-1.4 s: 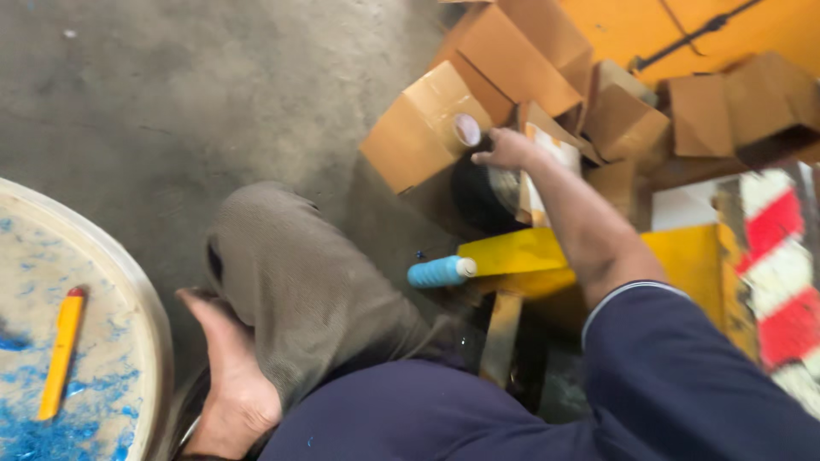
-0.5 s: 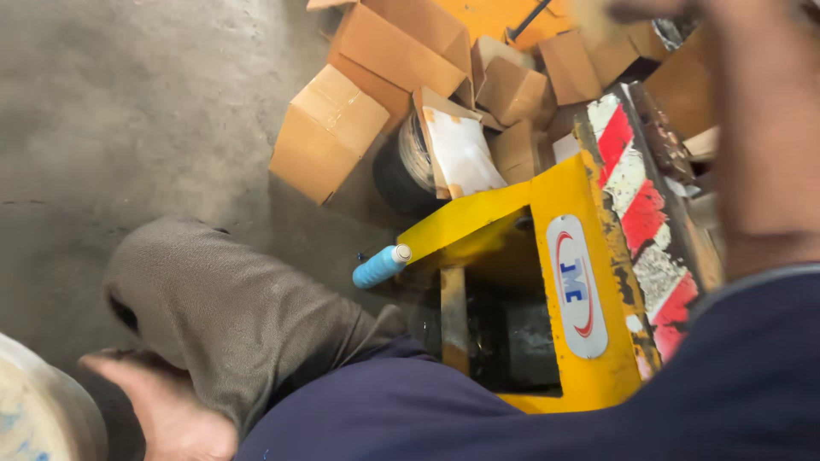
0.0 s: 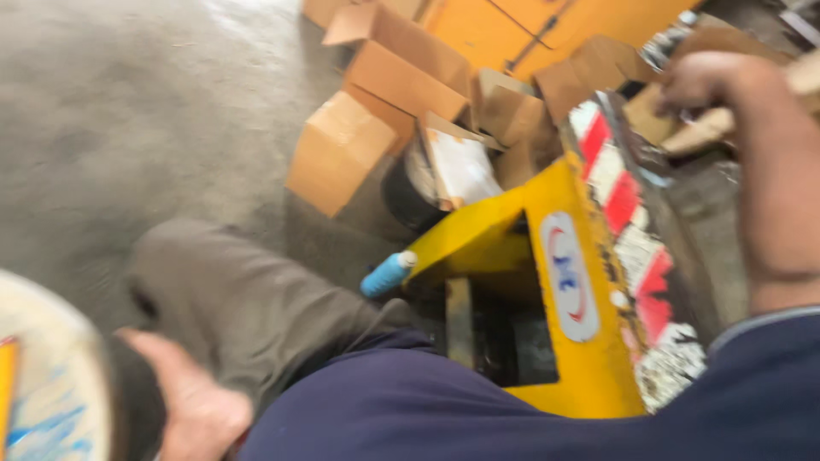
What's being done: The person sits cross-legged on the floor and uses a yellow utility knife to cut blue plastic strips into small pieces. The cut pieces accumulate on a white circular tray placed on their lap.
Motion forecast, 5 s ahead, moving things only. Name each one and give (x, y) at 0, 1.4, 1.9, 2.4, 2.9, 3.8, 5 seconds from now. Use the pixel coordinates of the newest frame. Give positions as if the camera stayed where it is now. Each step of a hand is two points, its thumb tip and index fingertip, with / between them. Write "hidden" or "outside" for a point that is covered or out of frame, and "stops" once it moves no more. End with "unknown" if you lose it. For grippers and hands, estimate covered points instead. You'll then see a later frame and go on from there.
yellow utility knife: (6, 391) (34, 339) outside outside outside (22, 379) (24, 391)
blue plastic clip: hidden outside outside outside outside (7, 410) (9, 413)
left hand: (20, 395)/(30, 383) outside outside outside outside outside/(26, 400) outside/(20, 407)
right hand: (656, 105)/(660, 97) (58, 323)/(32, 327) (23, 318)/outside outside outside (27, 435)/(29, 382) (1, 449)/(41, 381)

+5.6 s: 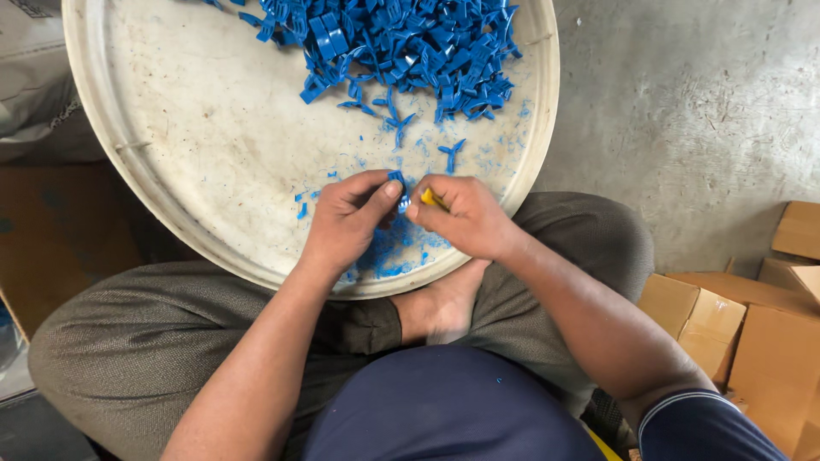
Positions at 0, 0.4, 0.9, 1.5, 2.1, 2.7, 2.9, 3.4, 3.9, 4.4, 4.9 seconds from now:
yellow utility knife: (429, 197) (432, 190) (426, 205) (424, 200) (427, 211) (447, 184) (429, 190) (421, 206) (464, 193) stops
blue plastic clip: (400, 192) (409, 199) (408, 209) (407, 208) (408, 209) (404, 200) (403, 192) stops
left hand: (395, 189)/(399, 183) (400, 200)/(409, 202) (399, 203)/(409, 207) (397, 203)/(410, 205) (398, 203)/(411, 206) (389, 192)/(403, 192) (393, 191)/(398, 187) (396, 197)/(399, 191) stops
right hand: (409, 211)/(416, 210) (400, 221)/(425, 191) (395, 225)/(436, 206) (391, 223)/(432, 206) (391, 222)/(435, 216) (416, 191)/(421, 184) (398, 225)/(421, 185) (391, 225)/(427, 213) (398, 218)/(425, 189) (402, 222)/(428, 201) (402, 223)/(431, 211)

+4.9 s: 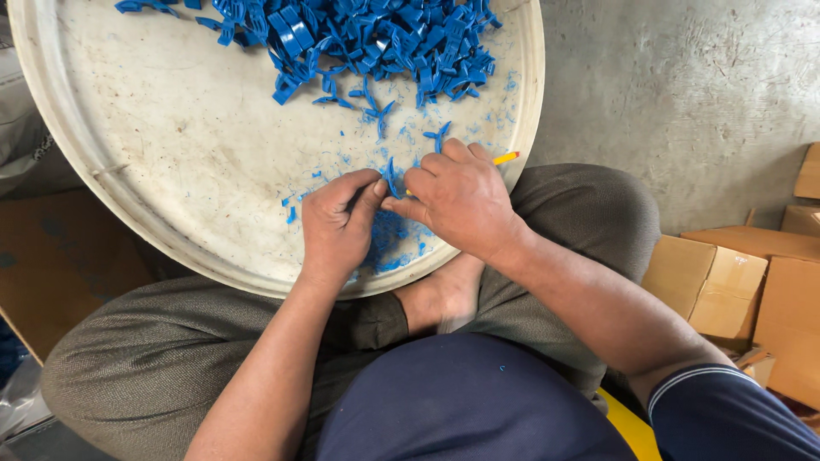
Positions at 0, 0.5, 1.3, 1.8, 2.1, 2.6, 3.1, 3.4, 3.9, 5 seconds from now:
yellow utility knife: (461, 174) (458, 172) (454, 168) (503, 137) (466, 140) (436, 166) (433, 179) (433, 187) (451, 161) (433, 184)
blue plastic clip: (438, 136) (438, 136) (438, 136) (449, 131) (437, 149) (414, 183) (415, 190) (411, 190) (393, 170) (410, 185)
left hand: (382, 184)/(379, 180) (381, 184)/(378, 179) (371, 171)/(375, 166) (375, 164)/(385, 151) (399, 177)/(399, 151) (405, 182)/(418, 177) (409, 188)/(422, 191) (406, 186)/(418, 190) (407, 180)/(409, 161) (403, 180)/(414, 187)
right hand: (392, 211)/(421, 194) (391, 212)/(417, 185) (424, 186)/(451, 165) (470, 145)/(451, 135) (448, 152)/(448, 143) (408, 204)/(423, 168) (405, 212)/(439, 184) (400, 211)/(441, 189) (422, 179)/(428, 180) (400, 205)/(439, 185)

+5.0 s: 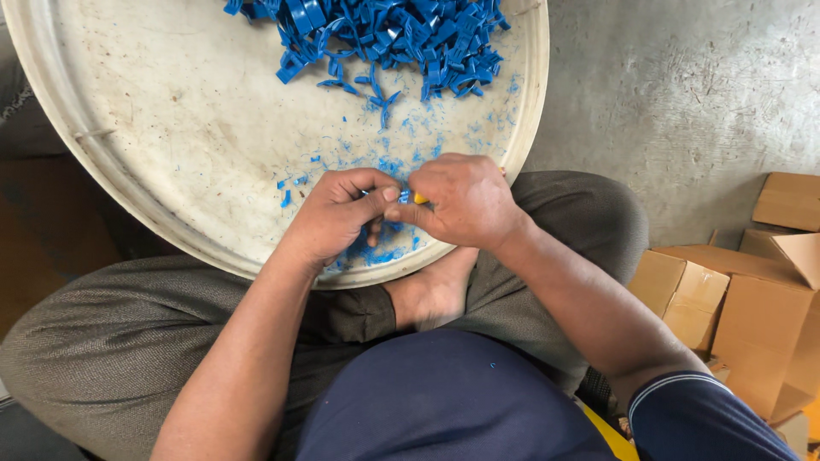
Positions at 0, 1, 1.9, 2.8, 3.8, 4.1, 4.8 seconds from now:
yellow utility knife: (422, 197) (418, 193) (415, 183) (457, 174) (431, 190) (451, 167) (447, 154)
blue plastic clip: (404, 196) (400, 190) (400, 179) (395, 175) (386, 173) (341, 183) (323, 264)
blue plastic clip: (383, 105) (383, 105) (383, 105) (383, 105) (383, 105) (391, 146) hidden
left hand: (394, 192)/(403, 199) (388, 186)/(399, 189) (389, 184)/(392, 174) (386, 184)/(388, 175) (371, 179)/(375, 166) (320, 190)/(312, 158) (293, 275)/(292, 272)
right hand: (389, 216)/(427, 198) (386, 204)/(420, 195) (381, 215)/(420, 187) (390, 210)/(414, 174) (397, 212)/(419, 183) (423, 169)/(396, 150) (405, 161)/(404, 154)

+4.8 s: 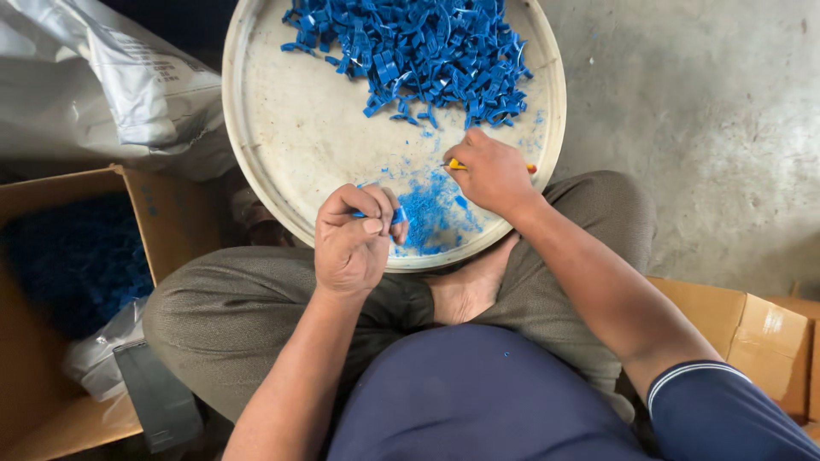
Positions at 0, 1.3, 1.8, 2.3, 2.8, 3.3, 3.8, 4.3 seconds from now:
yellow utility knife: (484, 166) (436, 185) (411, 209) (411, 213) (421, 195) (410, 205) (403, 215) (403, 209)
blue plastic clip: hidden (396, 194) (400, 218) (398, 219) (380, 212) (374, 208) (389, 226) (388, 223)
left hand: (373, 220)/(371, 221) (395, 202)/(397, 195) (390, 219)/(400, 225) (387, 218)/(399, 221) (388, 216)/(389, 207) (374, 206)/(386, 210) (385, 224)/(392, 229) (383, 222)/(394, 224)
right hand: (450, 170)/(450, 165) (404, 195)/(412, 188) (389, 244)/(415, 211) (384, 239)/(419, 217) (393, 209)/(407, 206) (387, 237)/(398, 209) (380, 246)/(414, 215) (380, 243)/(413, 214)

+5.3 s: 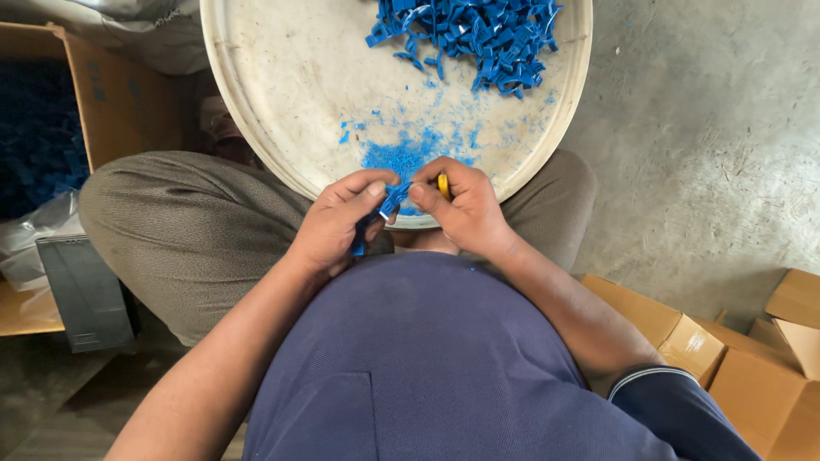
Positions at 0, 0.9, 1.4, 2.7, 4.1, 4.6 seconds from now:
yellow utility knife: (443, 186) (419, 202) (463, 186) (424, 217) (458, 97) (443, 184)
blue plastic clip: (395, 196) (405, 194) (404, 188) (397, 208) (370, 205) hidden
blue plastic clip: (410, 55) (410, 55) (410, 55) (410, 55) (417, 70) (404, 168)
left hand: (383, 189)/(398, 188) (394, 193)/(397, 187) (391, 192)/(393, 183) (390, 192)/(400, 197) (382, 199)/(380, 181) (402, 171)/(408, 162)
right hand: (410, 191)/(415, 185) (386, 223)/(429, 209) (399, 217)/(421, 182) (401, 220)/(401, 195) (422, 99)/(414, 84) (413, 172)/(419, 167)

